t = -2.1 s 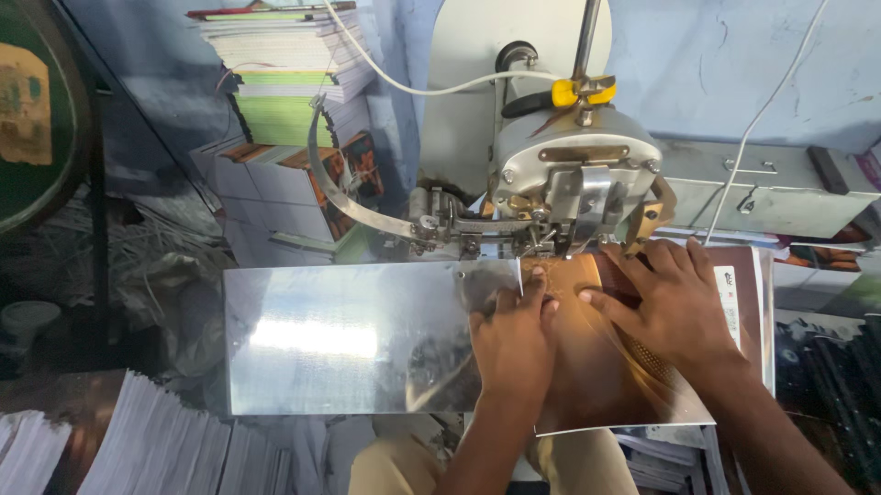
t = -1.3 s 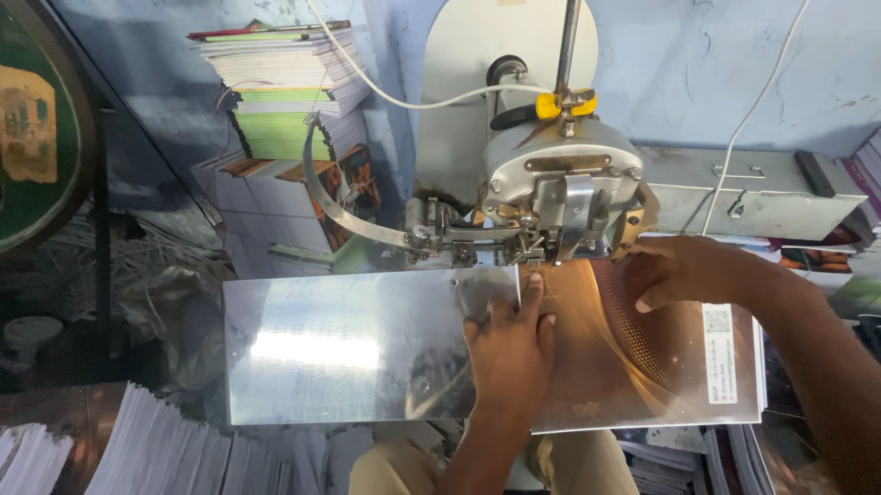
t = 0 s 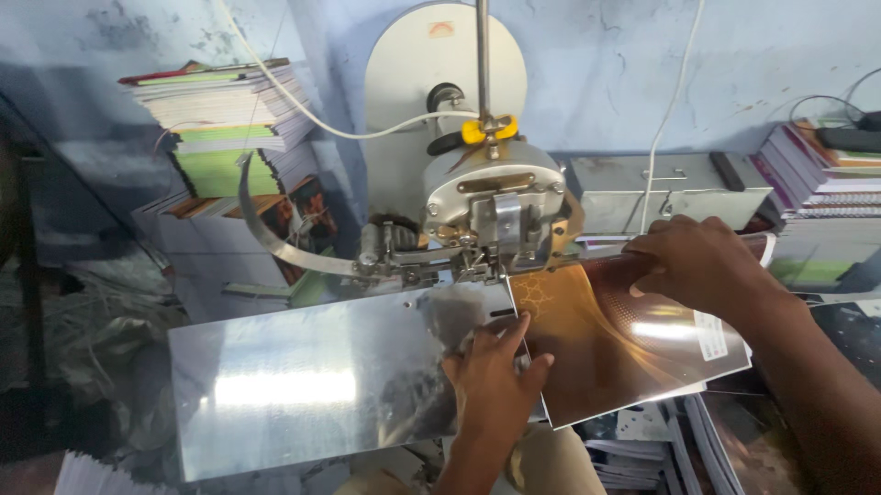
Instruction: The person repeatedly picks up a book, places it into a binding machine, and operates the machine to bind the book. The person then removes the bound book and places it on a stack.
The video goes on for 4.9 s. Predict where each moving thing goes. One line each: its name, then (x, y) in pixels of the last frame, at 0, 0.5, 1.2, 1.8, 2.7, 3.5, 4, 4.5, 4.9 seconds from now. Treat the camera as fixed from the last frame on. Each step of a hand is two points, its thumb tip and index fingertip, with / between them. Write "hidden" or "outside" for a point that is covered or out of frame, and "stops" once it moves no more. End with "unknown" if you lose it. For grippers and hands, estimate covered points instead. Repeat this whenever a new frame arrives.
brown glossy noteX notebook: (630, 334) (686, 319) (759, 256) (732, 203) (707, 283) (693, 285) (670, 291) (680, 293) (685, 295)
left hand: (548, 363)/(524, 315) (552, 369)/(535, 351) (550, 362)/(536, 355) (551, 362)/(537, 354) (571, 351)/(552, 336) (604, 270)/(614, 293) stops
right hand: (640, 287)/(628, 251) (710, 274)/(717, 263) (816, 249)/(827, 228) (790, 217)/(806, 225) (675, 300)/(664, 284) (633, 326)/(636, 282) (721, 311)/(726, 301) (760, 330)/(761, 330) (771, 349)/(749, 342)

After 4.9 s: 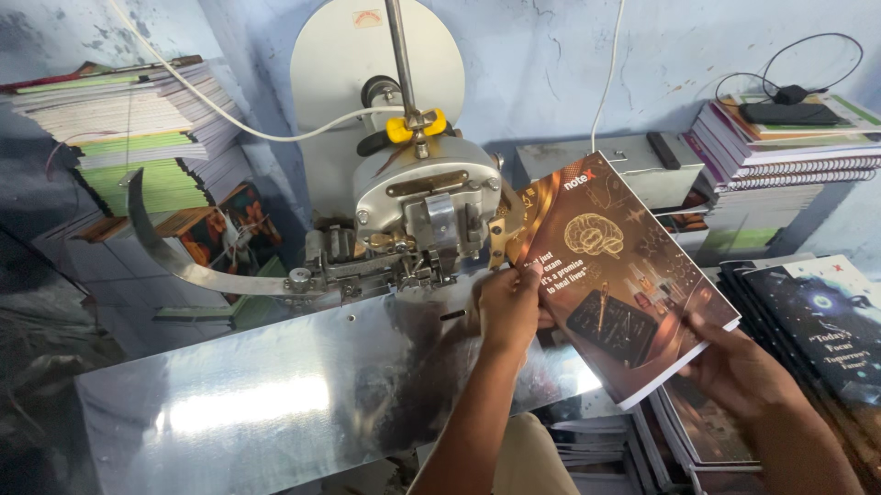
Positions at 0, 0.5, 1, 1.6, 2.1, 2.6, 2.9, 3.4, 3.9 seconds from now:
brown glossy noteX notebook: (617, 275) (630, 278) (737, 255) (694, 340) (646, 394) hidden hidden hidden hidden
right hand: (698, 317)/(679, 313) (706, 331)/(697, 320) (798, 325)/(794, 326) (743, 388)/(729, 384) (635, 429)/(651, 412) (628, 408)/(636, 406) (636, 422)/(633, 424) (649, 478)/(622, 464) (640, 431)/(622, 429)

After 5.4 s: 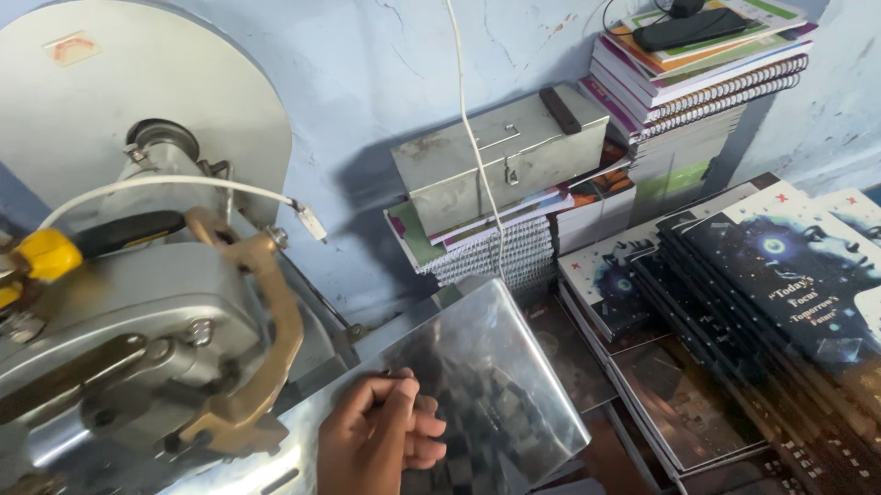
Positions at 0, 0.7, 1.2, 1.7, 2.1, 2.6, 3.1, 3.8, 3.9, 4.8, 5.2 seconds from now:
left hand: (412, 380)/(416, 388) (415, 383)/(420, 386) (421, 374)/(424, 376) (425, 377)/(429, 382) (426, 377)/(430, 381) (428, 374)/(433, 382) (418, 374)/(426, 380) (401, 420)/(412, 418) (395, 431)/(399, 419) outside outside
right hand: (567, 399)/(561, 396) (539, 390)/(533, 389) (522, 382)/(517, 382) (513, 381)/(509, 382) (507, 384)/(503, 386) (512, 389)/(511, 393) (538, 425)/(544, 427) (549, 316)/(533, 305) (515, 328)/(509, 311) (411, 375)/(421, 330) (363, 418)/(375, 354)

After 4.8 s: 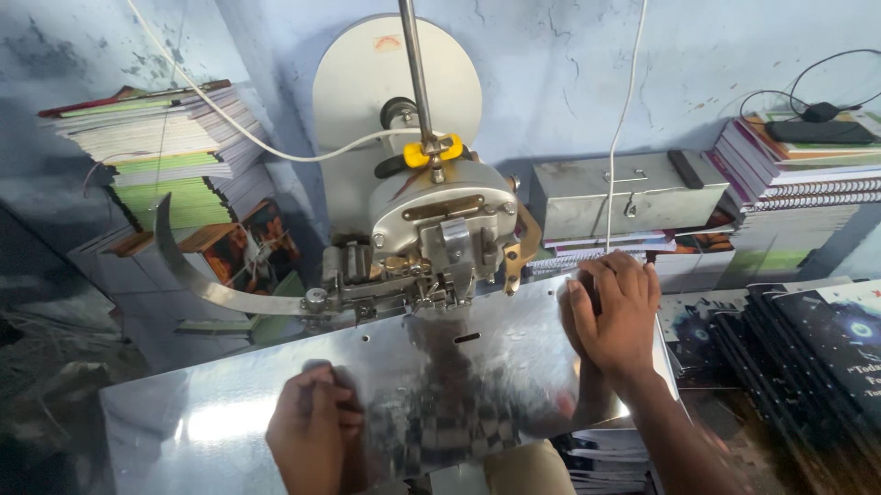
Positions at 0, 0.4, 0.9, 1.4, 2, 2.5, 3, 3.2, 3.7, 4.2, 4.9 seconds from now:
left hand: (324, 382)/(329, 373) (311, 372)/(321, 367) (314, 372)/(326, 370) (321, 375)/(330, 371) (318, 366)/(327, 365) (321, 367)/(331, 367) (324, 377)/(326, 362) (327, 375)/(304, 344) (328, 368)/(289, 327) (321, 379)/(284, 331) outside
right hand: (574, 290)/(585, 266) (536, 308)/(554, 271) (525, 306)/(544, 270) (525, 306)/(546, 267) (528, 301)/(549, 263) (531, 304)/(550, 264) (531, 306)/(552, 267) (528, 303)/(548, 266) (491, 332)/(501, 285) (400, 383)/(387, 352) (393, 382)/(380, 351)

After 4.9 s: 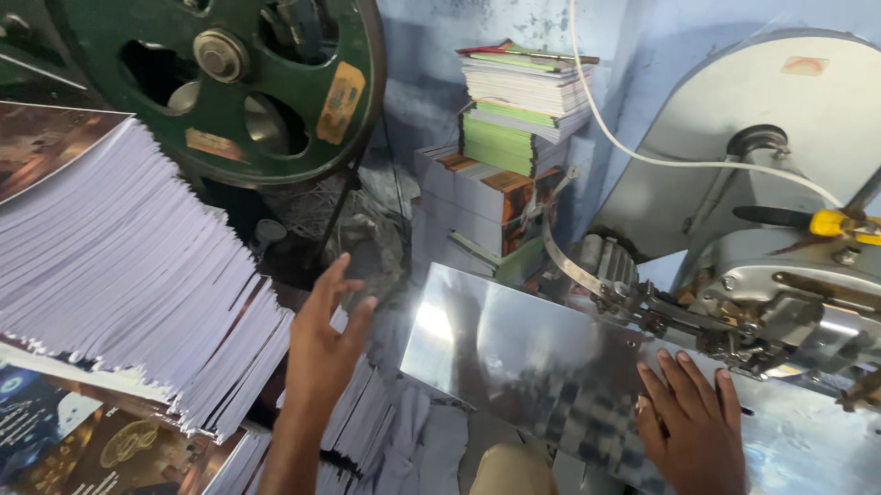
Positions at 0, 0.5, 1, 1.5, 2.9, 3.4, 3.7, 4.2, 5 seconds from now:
brown glossy noteX notebook: (38, 144) (38, 144) (38, 144) outside (37, 241) (216, 258) (351, 288) (474, 345) (515, 365)
left hand: (371, 302)/(342, 253) (190, 275)/(174, 254) (30, 262)/outside outside (239, 330)/(242, 306) (286, 351)/(300, 319) (361, 383)/(363, 331) (470, 422)/(476, 379) (495, 324)/(504, 274)
right hand: (644, 402)/(645, 369) (646, 403)/(648, 369) (639, 400)/(642, 371) (644, 403)/(650, 374) (256, 268)/(254, 253) (362, 293)/(356, 264) (448, 329)/(441, 291) (546, 391)/(540, 350) (580, 397)/(577, 372)

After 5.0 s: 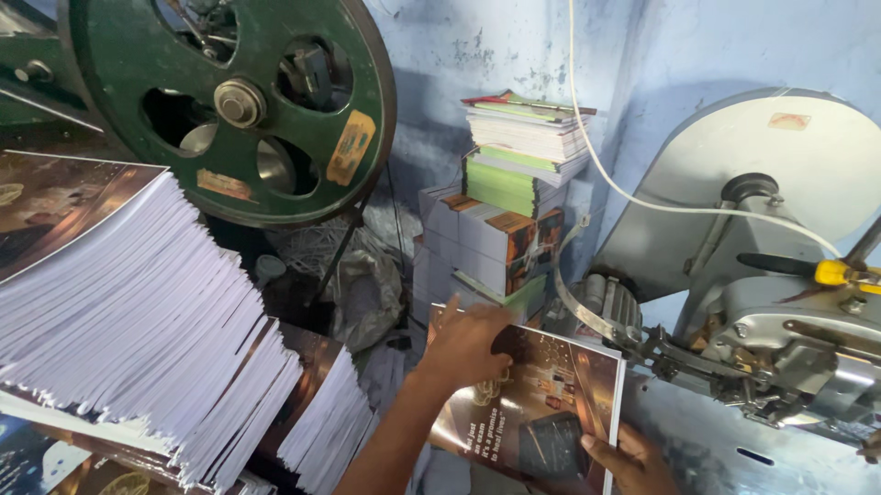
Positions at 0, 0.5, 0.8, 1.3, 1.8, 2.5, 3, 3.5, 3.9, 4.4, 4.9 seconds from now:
brown glossy noteX notebook: (523, 406) (522, 405) (522, 405) (519, 402) (521, 400) (498, 402) (474, 395) (462, 366) (445, 367) (423, 343) (429, 334)
left hand: (503, 364)/(511, 313) (502, 352)/(515, 323) (500, 352)/(510, 332) (498, 357)/(495, 320) (432, 343)/(431, 342) (418, 415)/(424, 396) (406, 416)/(410, 399) (393, 401)/(399, 381) (363, 391)/(370, 382) (279, 322)/(338, 328) (309, 324)/(320, 308)
right hand: (590, 439)/(585, 412) (591, 439)/(587, 410) (591, 438)/(587, 404) (588, 437)/(584, 408) (596, 435)/(588, 404) (572, 426)/(566, 393) (551, 408)/(574, 349) (550, 428)/(541, 384) (538, 436)/(531, 407) (520, 421)/(507, 400) (524, 406)/(515, 405)

